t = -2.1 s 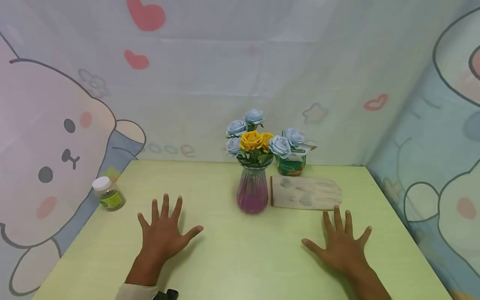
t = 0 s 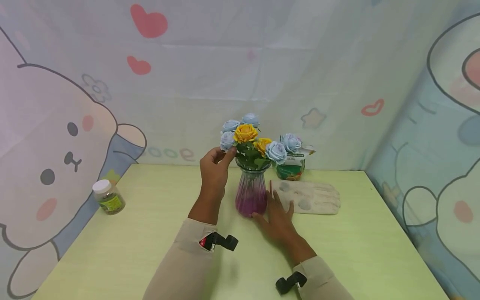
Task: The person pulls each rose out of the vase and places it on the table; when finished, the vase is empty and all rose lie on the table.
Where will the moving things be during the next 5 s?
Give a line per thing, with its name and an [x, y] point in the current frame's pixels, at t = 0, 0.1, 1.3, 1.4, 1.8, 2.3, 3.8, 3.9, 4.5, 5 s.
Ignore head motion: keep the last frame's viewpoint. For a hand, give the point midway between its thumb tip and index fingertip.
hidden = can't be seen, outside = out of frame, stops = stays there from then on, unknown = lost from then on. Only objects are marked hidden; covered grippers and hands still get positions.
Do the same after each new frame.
light blue rose: [227, 140] [225, 138] [223, 125] [222, 125] [213, 121] [200, 121] [153, 146] [155, 148] [208, 155] [221, 166]
left hand: [233, 148] [232, 146] [239, 142] [236, 140] [232, 144] [225, 144] [192, 145] [193, 147] [217, 175] [226, 187]

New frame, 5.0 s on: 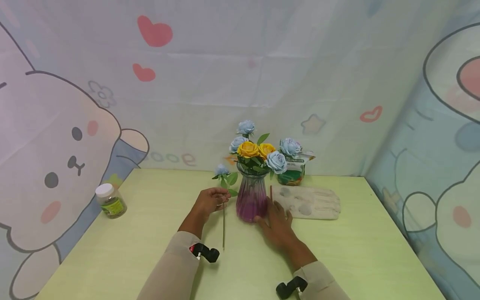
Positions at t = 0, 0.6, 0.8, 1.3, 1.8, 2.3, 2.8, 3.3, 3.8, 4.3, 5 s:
light blue rose: [222, 171] [226, 179] [226, 179] [230, 178] [232, 178] stops
yellow rose: [248, 150] [248, 150] [248, 150] [248, 150] [248, 150] [248, 150] [248, 150] [247, 143] [221, 136] [221, 128] [197, 132]
left hand: [227, 191] [228, 196] [227, 197] [228, 200] [230, 199] [228, 177] [235, 163] [233, 158] [223, 144] [234, 158] [232, 155]

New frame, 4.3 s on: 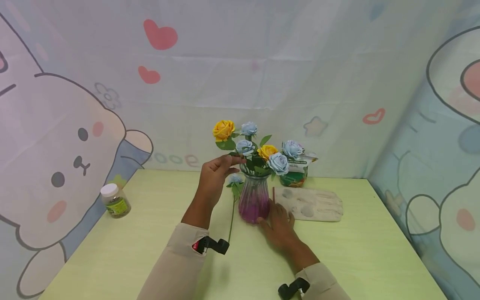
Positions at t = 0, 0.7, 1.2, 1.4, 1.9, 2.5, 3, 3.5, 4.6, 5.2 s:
yellow rose: [223, 130] [197, 135] [175, 131] [163, 134] [159, 157] [195, 157] [212, 163] [218, 176] [225, 179] [228, 179]
left hand: [236, 159] [234, 156] [220, 149] [209, 146] [192, 156] [208, 173] [216, 189] [221, 199] [229, 202] [227, 192]

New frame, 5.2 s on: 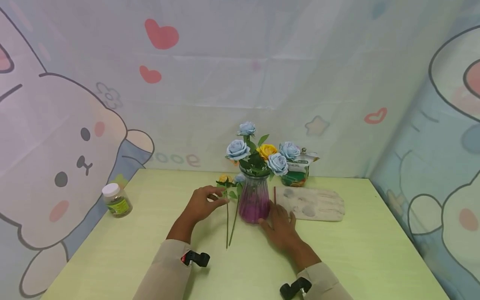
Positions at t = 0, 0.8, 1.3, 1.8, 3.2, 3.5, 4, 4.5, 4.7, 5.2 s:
light blue rose: [238, 150] [238, 150] [238, 150] [228, 144] [218, 131] [215, 129] [213, 130] [205, 125] [196, 124] [163, 134]
left hand: [227, 192] [236, 165] [242, 160] [234, 151] [237, 157] [239, 161] [239, 159] [235, 154] [229, 151] [206, 149]

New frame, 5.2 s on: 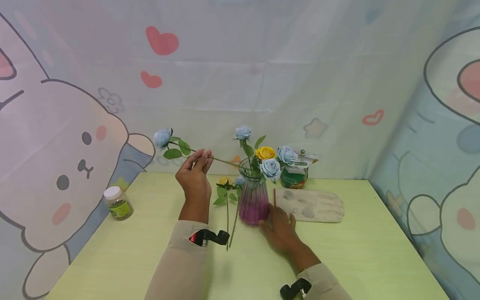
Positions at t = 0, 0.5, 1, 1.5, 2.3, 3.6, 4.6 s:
light blue rose: [163, 137] [181, 141] [212, 164] [209, 175] [217, 180] stops
left hand: [205, 152] [205, 162] [213, 188] [213, 200] [218, 203] [218, 199] [238, 159]

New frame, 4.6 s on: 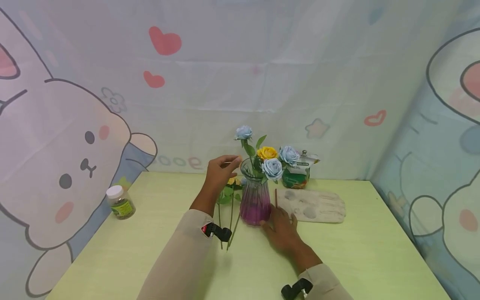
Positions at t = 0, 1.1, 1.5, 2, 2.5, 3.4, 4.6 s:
small light blue rose: [243, 133] [247, 132] [239, 124] [217, 120] [208, 122] [183, 149] [178, 167]
left hand: [239, 158] [250, 157] [245, 149] [233, 142] [236, 146] [214, 151] [201, 183]

